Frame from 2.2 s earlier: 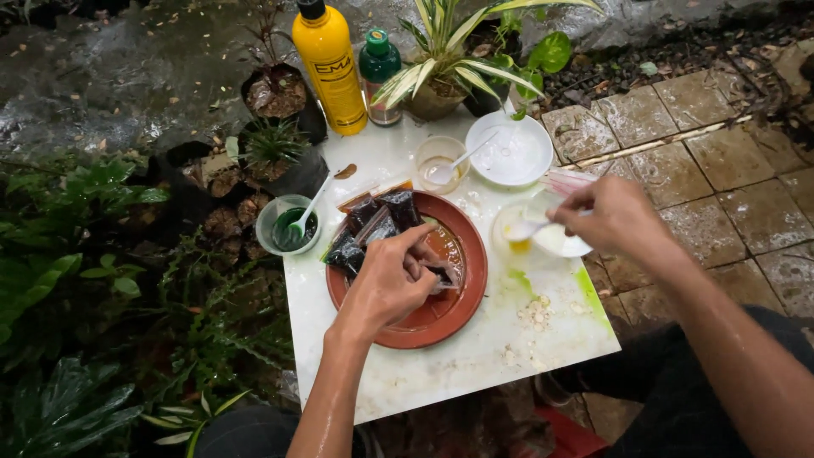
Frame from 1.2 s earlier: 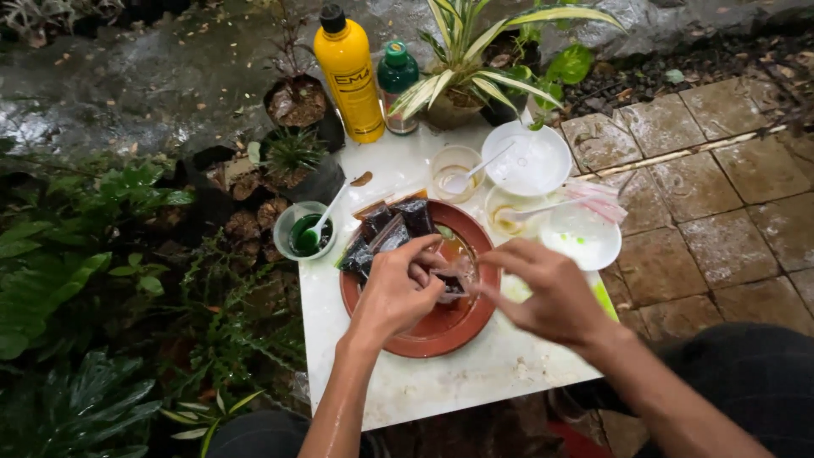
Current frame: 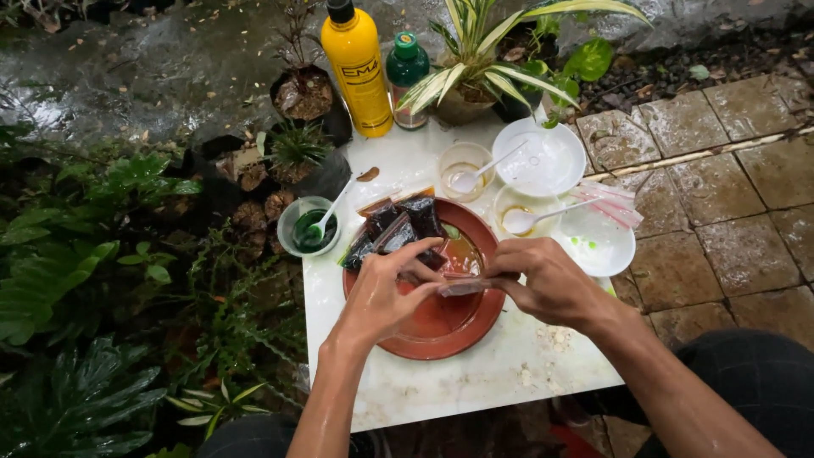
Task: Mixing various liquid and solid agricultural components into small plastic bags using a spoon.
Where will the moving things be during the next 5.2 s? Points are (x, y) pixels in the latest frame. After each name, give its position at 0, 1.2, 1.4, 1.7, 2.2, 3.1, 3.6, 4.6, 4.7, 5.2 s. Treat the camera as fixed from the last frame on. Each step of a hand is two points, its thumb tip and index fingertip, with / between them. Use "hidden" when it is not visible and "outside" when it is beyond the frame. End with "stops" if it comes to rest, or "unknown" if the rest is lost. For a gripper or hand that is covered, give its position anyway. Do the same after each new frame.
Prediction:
right hand: (487, 283)/(483, 283) (458, 285)/(458, 280) (458, 286)/(453, 279) (460, 283)/(459, 284) (471, 278)/(467, 277) (468, 279)/(467, 281) (483, 276)/(475, 274) (463, 281)/(459, 279) (466, 283)/(463, 283) (484, 283)/(484, 287)

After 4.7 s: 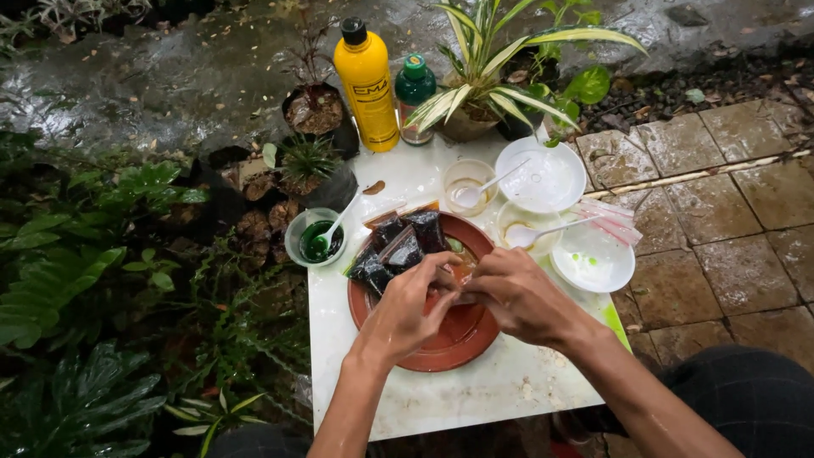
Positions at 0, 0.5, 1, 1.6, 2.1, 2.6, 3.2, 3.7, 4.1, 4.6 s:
small zip bag of dark liquid: (462, 295) (466, 296) (466, 298) (460, 288) (441, 245) (443, 247) stops
plastic cup of green liquid with spoon: (315, 238) (315, 238) (315, 238) (315, 238) (315, 238) (315, 238) (315, 238) (314, 239) (396, 274) (545, 346)
left hand: (458, 297)/(463, 261) (452, 301)/(456, 262) (450, 302)/(453, 264) (451, 275)/(451, 270) (423, 230)/(426, 226) (425, 237)/(410, 216) (351, 249)/(285, 205) (339, 241)/(256, 208) (427, 292)/(342, 215) (560, 381)/(541, 289)
right hand: (469, 297)/(466, 297) (487, 297)/(487, 301) (493, 294)/(483, 301) (487, 274)/(485, 265) (498, 269)/(496, 259) (498, 275)/(493, 266) (567, 233)/(569, 222) (628, 225)/(637, 210) (641, 227)/(650, 214) (628, 248)/(653, 222)

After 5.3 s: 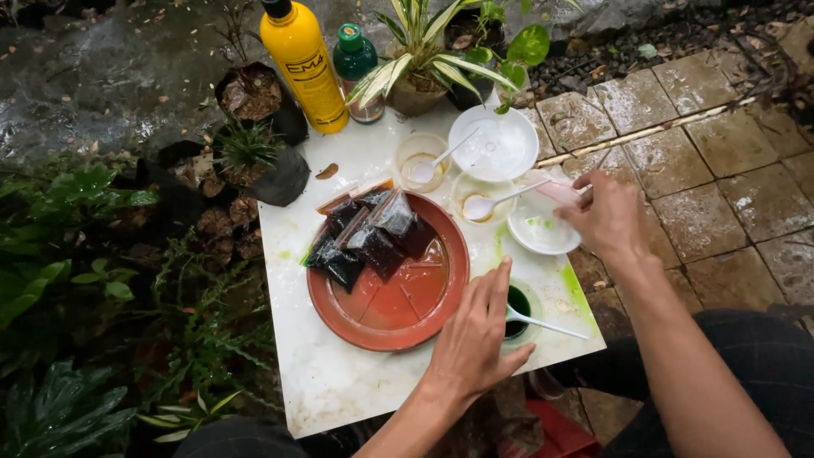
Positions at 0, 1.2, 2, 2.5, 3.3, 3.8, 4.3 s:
empty clear zip bag: hidden hidden hidden (559, 187) (605, 182) (590, 195) (594, 201)
left hand: (534, 344)/(506, 258) (546, 371)/(499, 263) (539, 359)/(494, 259) (537, 360)/(497, 259) (535, 356)/(498, 260) (520, 335)/(488, 254) (517, 331)/(487, 254)
right hand: (558, 215)/(576, 190) (603, 209)/(591, 205) (574, 197)/(581, 197) (561, 212)/(563, 203) (599, 177)/(621, 159) (581, 188)/(582, 179) (578, 195)/(590, 180)

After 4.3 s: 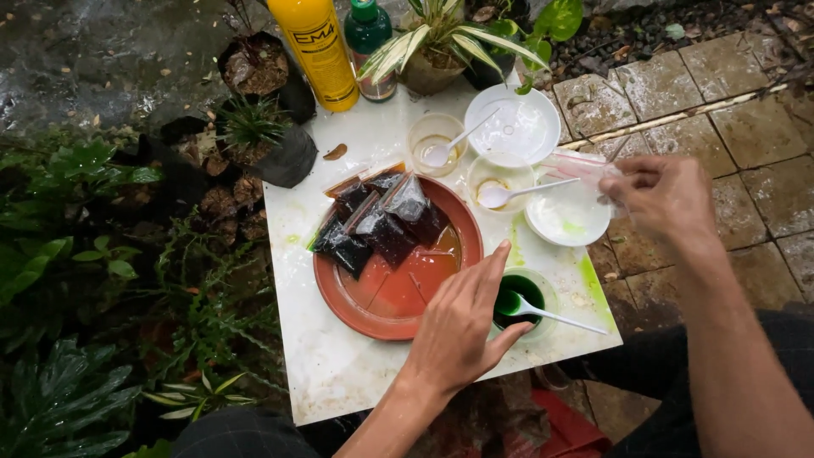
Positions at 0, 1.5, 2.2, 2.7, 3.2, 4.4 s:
empty clear zip bag: (619, 191) (435, 249) (432, 234) (443, 233) (445, 244) (431, 266)
left hand: (533, 326)/(505, 245) (433, 234)/(387, 203) (448, 244)/(411, 203) (453, 238)/(435, 222) (440, 254)/(442, 236) (409, 259)/(409, 240)
right hand: (603, 184)/(616, 168) (437, 259)/(433, 232) (449, 248)/(439, 207) (447, 252)/(439, 208) (465, 241)/(457, 224) (472, 201)/(442, 191)

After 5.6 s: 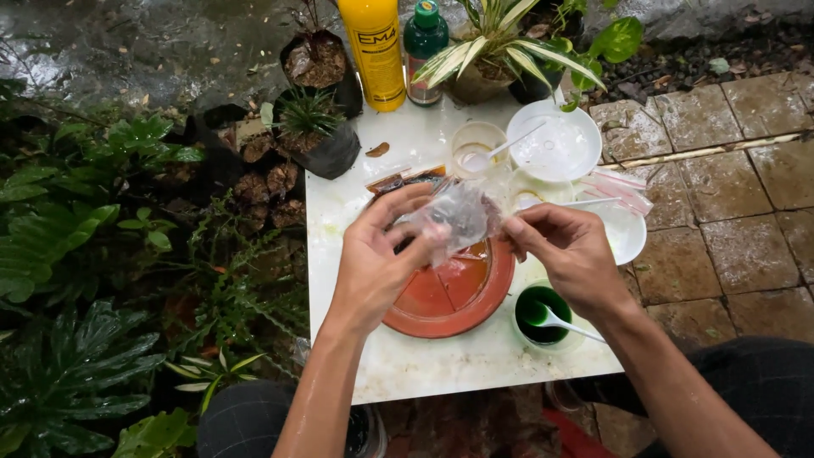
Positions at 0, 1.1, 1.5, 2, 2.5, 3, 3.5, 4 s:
empty clear zip bag: (455, 220) (463, 255) (460, 269) (480, 265) (483, 253) (489, 250) (490, 250) (499, 246)
left hand: (446, 233)/(425, 183) (449, 253)/(468, 245) (450, 263)/(474, 249) (477, 274)/(504, 239) (480, 237)/(444, 189) (477, 235)/(459, 204) (442, 215)/(453, 207) (465, 226)/(449, 207)
right hand: (507, 221)/(503, 229) (465, 274)/(479, 268) (452, 298)/(461, 269) (495, 275)/(506, 276) (452, 283)/(476, 248) (450, 321)/(474, 212) (500, 266)/(469, 228) (510, 255)/(471, 242)

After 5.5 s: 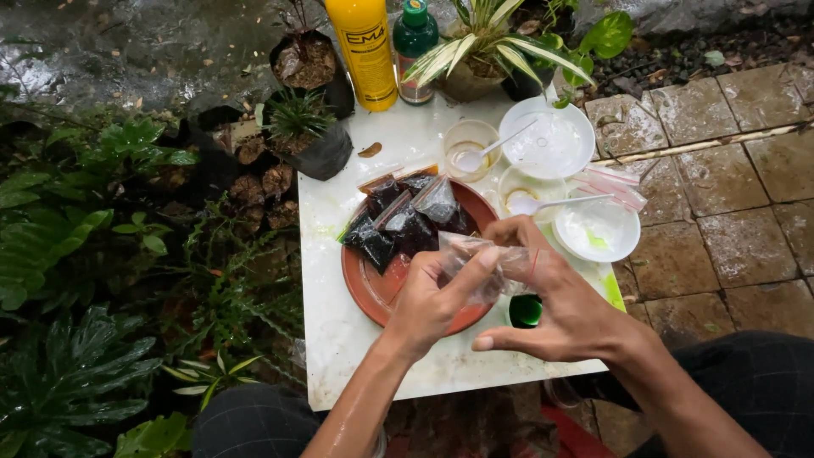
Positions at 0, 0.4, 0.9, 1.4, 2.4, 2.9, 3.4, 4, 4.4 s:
empty clear zip bag: (487, 265) (487, 256) (506, 253) (510, 268) (480, 277) (482, 253) (480, 238) stops
left hand: (507, 255)/(507, 281) (488, 245)/(503, 244) (462, 238)/(476, 220) (476, 251)/(474, 248) (449, 234)/(415, 184) (449, 220)/(453, 239) (438, 217)/(445, 231) (426, 216)/(440, 245) (434, 216)/(445, 235)
right hand: (470, 342)/(477, 295) (466, 342)/(454, 236) (487, 327)/(470, 208) (488, 291)/(475, 281) (467, 327)/(439, 312) (497, 299)/(462, 282) (495, 312)/(476, 242) (514, 280)/(492, 221) (550, 248)/(518, 235)

